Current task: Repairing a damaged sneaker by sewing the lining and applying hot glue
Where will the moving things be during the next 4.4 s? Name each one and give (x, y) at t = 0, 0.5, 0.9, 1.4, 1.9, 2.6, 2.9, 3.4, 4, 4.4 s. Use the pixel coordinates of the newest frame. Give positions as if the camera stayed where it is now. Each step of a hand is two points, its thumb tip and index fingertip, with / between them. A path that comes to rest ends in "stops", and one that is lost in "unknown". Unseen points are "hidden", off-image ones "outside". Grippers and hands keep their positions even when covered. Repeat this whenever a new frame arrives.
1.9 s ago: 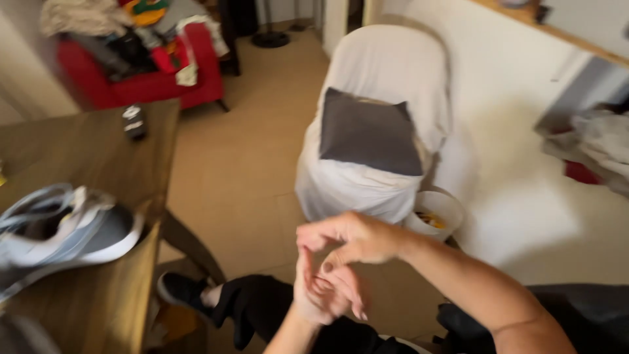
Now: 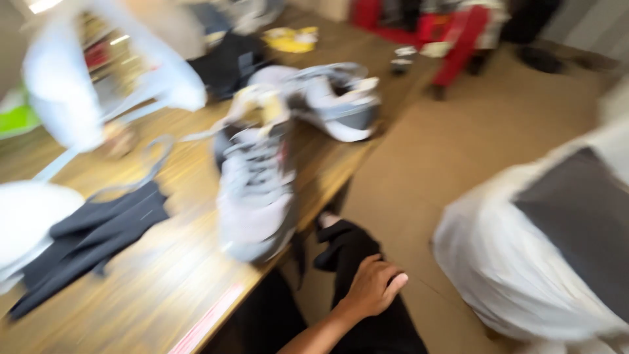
gray sneaker with loose laces: (324, 98) (324, 98) (324, 98) (324, 98) (324, 98) (324, 98) (324, 98) (322, 97) (338, 80) (348, 93)
cone of dark gray thread: hidden (202, 118) (159, 167) (157, 157) (155, 147) stops
long black fabric strip: (298, 254) (298, 254) (298, 254) (298, 254) (298, 254) (298, 254) (298, 254) (298, 254) (298, 254) (242, 150)
left hand: (406, 279)/(400, 281) outside outside (111, 351)/outside (178, 300)/(192, 305) (123, 324)/(178, 301) outside/(163, 344) (132, 204)/(133, 203) (146, 187)/(160, 180) (197, 141)/(206, 139)
right hand: (551, 164)/(566, 128) (194, 177)/(180, 136) (166, 192)/(173, 158) unknown

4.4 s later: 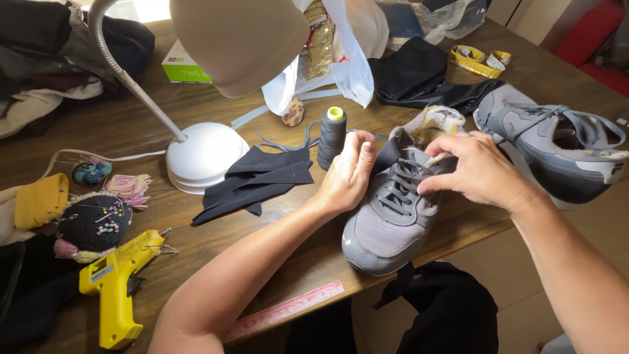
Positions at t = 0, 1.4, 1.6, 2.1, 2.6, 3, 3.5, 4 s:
gray sneaker with torn lining: (403, 192) (393, 187) (393, 181) (386, 186) (386, 191) (392, 191) stops
long black fabric strip: (385, 157) (430, 223) (426, 227) (440, 235) (431, 243) (420, 245) (434, 240) (419, 242)
left hand: (370, 143)/(372, 142) (388, 157)/(393, 133) (383, 134)/(391, 122) (362, 134)/(375, 135) (371, 155)/(385, 150) (387, 162)/(395, 155) (379, 143)/(397, 148) (377, 145)/(395, 150)
right hand: (422, 193)/(429, 159) (434, 174)/(410, 170) (429, 197)/(405, 194) (431, 213)/(416, 206) (431, 219)/(414, 210) (430, 229)/(409, 220) (408, 210)/(426, 225) (416, 218)/(431, 212)

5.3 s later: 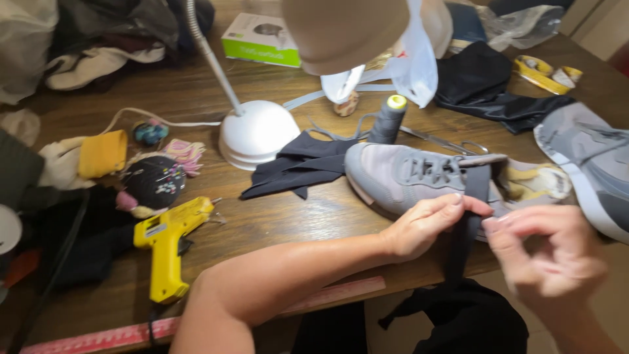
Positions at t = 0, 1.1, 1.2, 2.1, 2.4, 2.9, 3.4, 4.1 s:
gray sneaker with torn lining: (452, 185) (470, 207) (483, 214) (545, 274) (555, 242) (453, 233) (433, 255) (438, 262)
long black fabric strip: (462, 241) (450, 276) (455, 287) (500, 293) (508, 255) (410, 226) (399, 218) (375, 254)
left hand: (462, 205)/(487, 212) (460, 231)/(471, 255) (472, 244)/(473, 272) (494, 237)/(485, 288) (501, 191)/(457, 236) (421, 162)/(401, 211) (416, 145)/(405, 202) (451, 188)/(436, 207)
right hand: (493, 218)/(509, 227) (502, 263)/(508, 265) (507, 281)/(513, 279) (511, 332)/(516, 284) (487, 299)/(522, 252) (446, 296)/(459, 261) (450, 253)/(445, 236) (453, 256)/(446, 238)

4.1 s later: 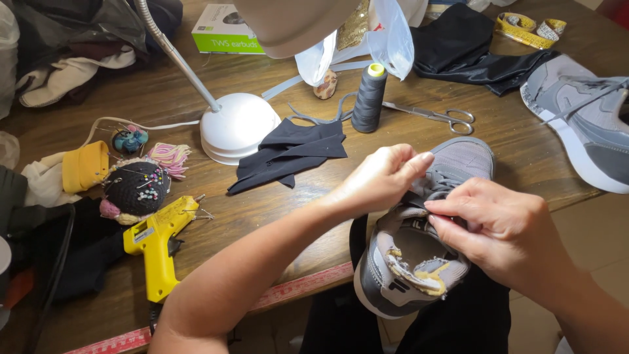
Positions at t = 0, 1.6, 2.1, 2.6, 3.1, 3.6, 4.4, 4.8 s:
gray sneaker with torn lining: (423, 231) (429, 226) (432, 223) (438, 225) (430, 226) (431, 226) (428, 226) (425, 226)
long black fabric strip: (360, 231) (412, 205) (414, 193) (377, 228) (377, 227) (375, 232) (369, 231) (367, 233)
metal scissors: (436, 117) (429, 106) (429, 125) (431, 151) (433, 201) (426, 202) (422, 198) (413, 195)
left hand: (430, 156)/(418, 177) (422, 155)/(410, 152) (419, 144)/(413, 147) (418, 143)/(407, 150) (414, 139)/(401, 144) (418, 138)/(403, 140) (422, 139)/(404, 133) (422, 138)/(404, 132)
right hand: (435, 224)/(426, 206) (440, 113)/(438, 105) unknown

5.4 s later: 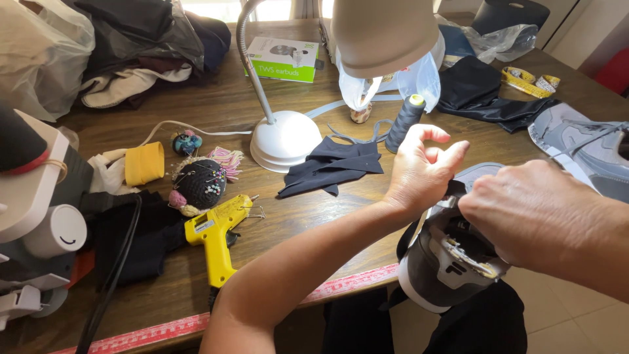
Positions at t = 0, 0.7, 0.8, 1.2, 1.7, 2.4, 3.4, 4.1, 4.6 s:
gray sneaker with torn lining: (454, 238) (448, 226) stops
long black fabric strip: (407, 238) (403, 254) (400, 266) (483, 252) outside (476, 105) (441, 134) stops
metal scissors: (452, 202) (506, 157) (496, 160) (505, 163) (518, 168) stops
left hand: (463, 145)/(445, 143) (498, 151)/(481, 156) (495, 167)/(483, 175) outside (514, 191)/(504, 203) (485, 274)/(446, 226) (520, 304)/(519, 312) (348, 328)/(370, 333) (365, 316)/(358, 316)
right hand: (504, 225)/(505, 228) (518, 178)/(509, 157) (517, 176)/(499, 159) outside/(572, 229) outside (537, 120)/(552, 117) (515, 328)/(515, 334) (466, 330)/(439, 328) (452, 343)/(440, 349)

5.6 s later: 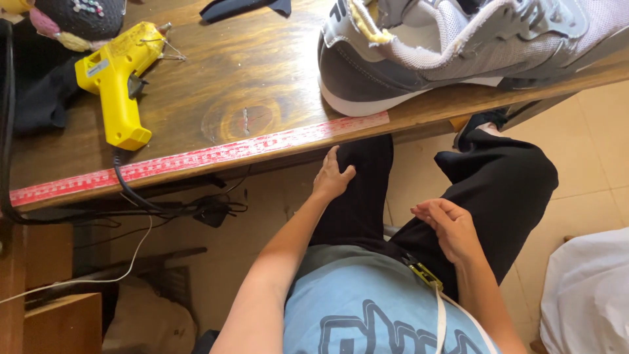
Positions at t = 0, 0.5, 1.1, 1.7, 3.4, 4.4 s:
left hand: (352, 167)/(336, 147) (350, 166)/(336, 147) (373, 188)/(369, 186) (197, 136)/(201, 109) (405, 194)/(409, 169) outside/(617, 209)
right hand: (430, 203)/(420, 204) (431, 202)/(421, 203) (446, 169)/(445, 171) (418, 33)/(420, 34) outside outside

